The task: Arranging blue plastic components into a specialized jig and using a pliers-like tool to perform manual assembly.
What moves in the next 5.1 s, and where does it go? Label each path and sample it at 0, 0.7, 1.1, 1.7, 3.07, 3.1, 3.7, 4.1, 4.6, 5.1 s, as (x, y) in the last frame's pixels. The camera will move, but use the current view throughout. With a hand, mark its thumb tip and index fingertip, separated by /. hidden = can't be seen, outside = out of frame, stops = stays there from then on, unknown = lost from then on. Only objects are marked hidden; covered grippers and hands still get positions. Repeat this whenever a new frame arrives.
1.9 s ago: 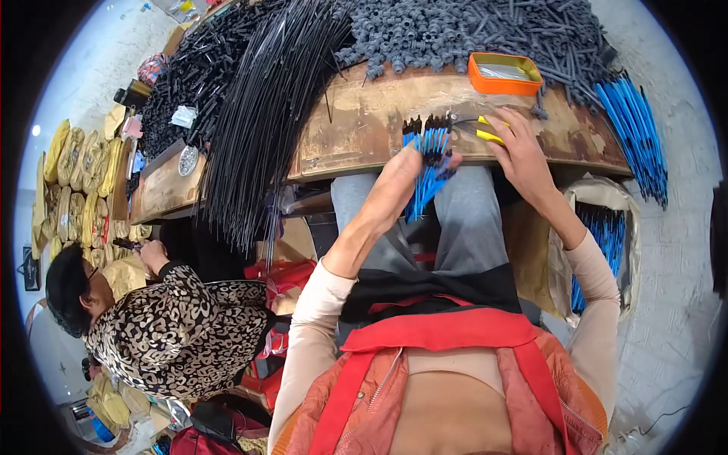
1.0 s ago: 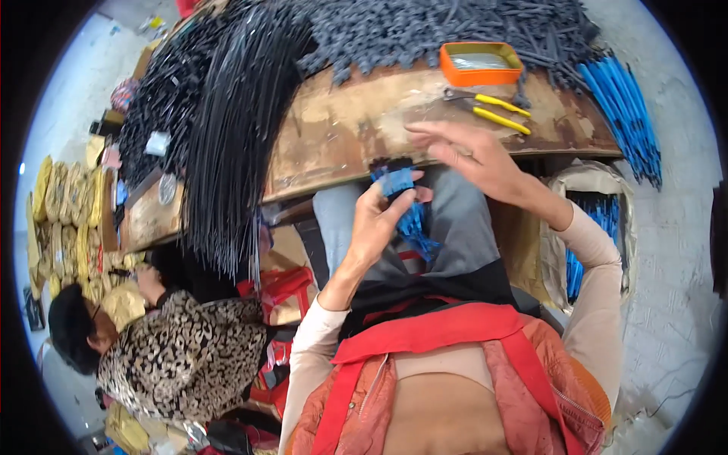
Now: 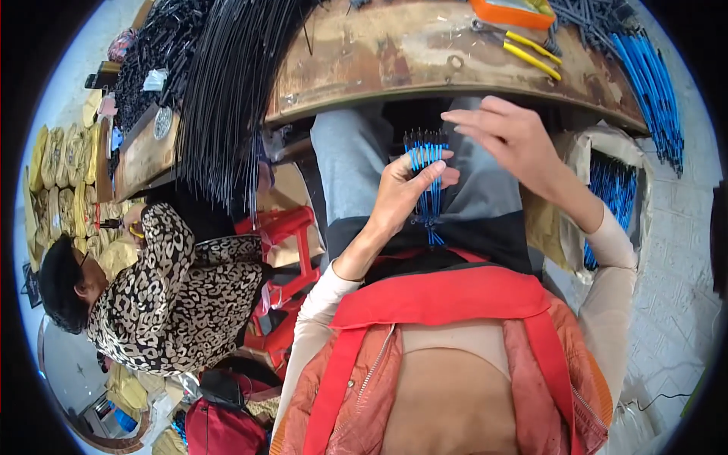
bundle of blue umbrella ribs: (428, 180) (426, 188) (427, 187) (429, 187) (434, 186) (433, 185) (428, 170) (426, 140) (432, 130) (412, 119)
thin metal wire: hidden (440, 146) (443, 141) (441, 141) (438, 148) (436, 145) (420, 123) (424, 98) (427, 86) (405, 80)
thin metal wire: hidden hidden hidden hidden hidden hidden hidden hidden (505, 1) (426, 47)
left hand: (441, 163)/(447, 153) (440, 171)/(446, 162) (442, 169)/(448, 160) (444, 168)/(449, 158) (449, 173)/(455, 163) (449, 171)/(455, 161) (446, 156)/(447, 141) (443, 122)/(445, 108) (451, 109)/(457, 94) (431, 99)/(437, 84)
right hand: (474, 126)/(456, 106) (475, 158)/(451, 138) (481, 148)/(462, 133) (476, 153)/(458, 135) (464, 157)/(437, 131) (461, 155)/(434, 126) (474, 127)/(456, 101) (527, 10)/(525, 1) (521, 3)/outside (474, 63)/(445, 38)

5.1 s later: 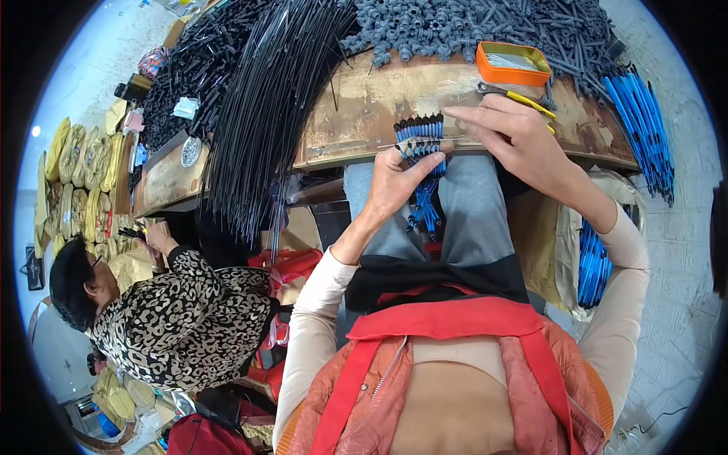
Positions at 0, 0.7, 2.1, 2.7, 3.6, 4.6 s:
thin metal wire: (438, 116) (439, 116) (436, 116) (434, 115) (468, 115) (456, 116)
left hand: (441, 159)/(446, 145) (442, 160)/(448, 149) (448, 159)/(455, 147) (448, 159)/(455, 147) (450, 162)/(459, 150) (454, 166)/(462, 152)
right hand: (477, 130)/(454, 108) (479, 132)/(456, 111) (474, 130)/(451, 110) (476, 136)/(450, 112) (503, 124)/(492, 107) (507, 137)/(485, 109)

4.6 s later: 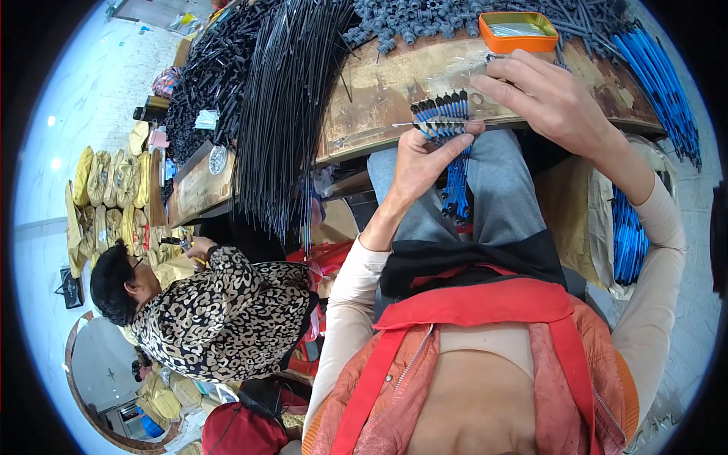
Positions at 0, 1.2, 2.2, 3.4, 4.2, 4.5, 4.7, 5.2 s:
bundle of blue umbrella ribs: (453, 157) (426, 108) (448, 138) (447, 160) (448, 158) stops
thin metal wire: (438, 122) (344, 37) (434, 93) (438, 163) (464, 156) (466, 159) (466, 155) (462, 145)
thin metal wire: (457, 89) (351, 8) (431, 81) (434, 147) (454, 143) (455, 145) (453, 143) (446, 135)
thin metal wire: hidden hidden hidden (507, 25) (443, 84) (439, 85) (437, 84) (432, 84)
left hand: (468, 141)/(475, 127) (447, 103)/(453, 76) (455, 137)/(448, 110) (448, 153)/(450, 119) (452, 153)/(453, 118) (449, 157)/(453, 116) (450, 156)/(454, 114) (454, 148)/(456, 107)
right hand: (513, 104)/(485, 77) (489, 121)/(429, 134) (433, 121)/(420, 116) (519, 30)/(514, 21) (474, 90)/(451, 79) (469, 91)/(446, 78) (465, 85)/(449, 76) (455, 86)/(443, 78)

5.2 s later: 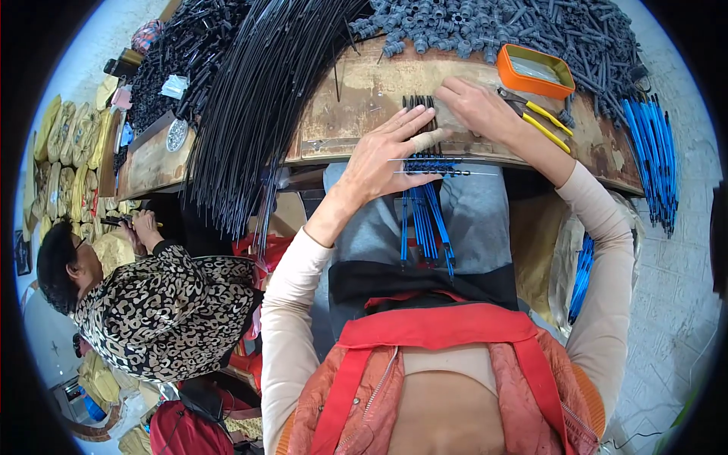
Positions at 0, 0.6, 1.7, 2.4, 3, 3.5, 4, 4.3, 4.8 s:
bundle of blue umbrella ribs: (423, 180) (426, 182) (460, 182) (442, 193) (444, 179) (438, 186) (438, 184) stops
thin metal wire: (446, 173) (455, 175) hidden (447, 139) (449, 127) (451, 122) (451, 119) (446, 118) (442, 113)
thin metal wire: (432, 159) (440, 160) hidden (442, 130) (444, 119) (442, 111) (442, 109) (439, 107) (433, 105)
gray plastic umbrella runner: hidden hidden hidden (374, 82) (409, 85) (407, 100) (412, 102) (408, 98) (406, 101)
left hand: (437, 174)/(450, 133) (436, 174)/(454, 135) (462, 195)/(465, 174) (389, 93)/(390, 89) (403, 89)/(403, 64) (398, 111)/(400, 80) (400, 112)/(405, 85) (394, 106)/(401, 86) (398, 119)/(397, 92)
right hand: (451, 107)/(440, 96) (459, 105)/(456, 97) (446, 176)/(439, 145) (422, 190)/(417, 172) (429, 177)/(419, 158) (425, 172)/(416, 152) (425, 167)/(416, 147) (423, 163)/(414, 147) (419, 163)/(410, 145)

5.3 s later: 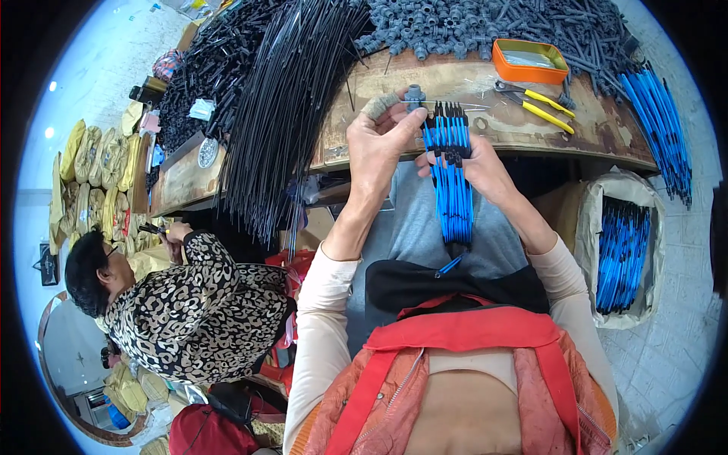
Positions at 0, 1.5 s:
gray plastic umbrella runner: (414, 98) (431, 99)
right hand: (434, 157)/(427, 144) (451, 151)/(447, 141)

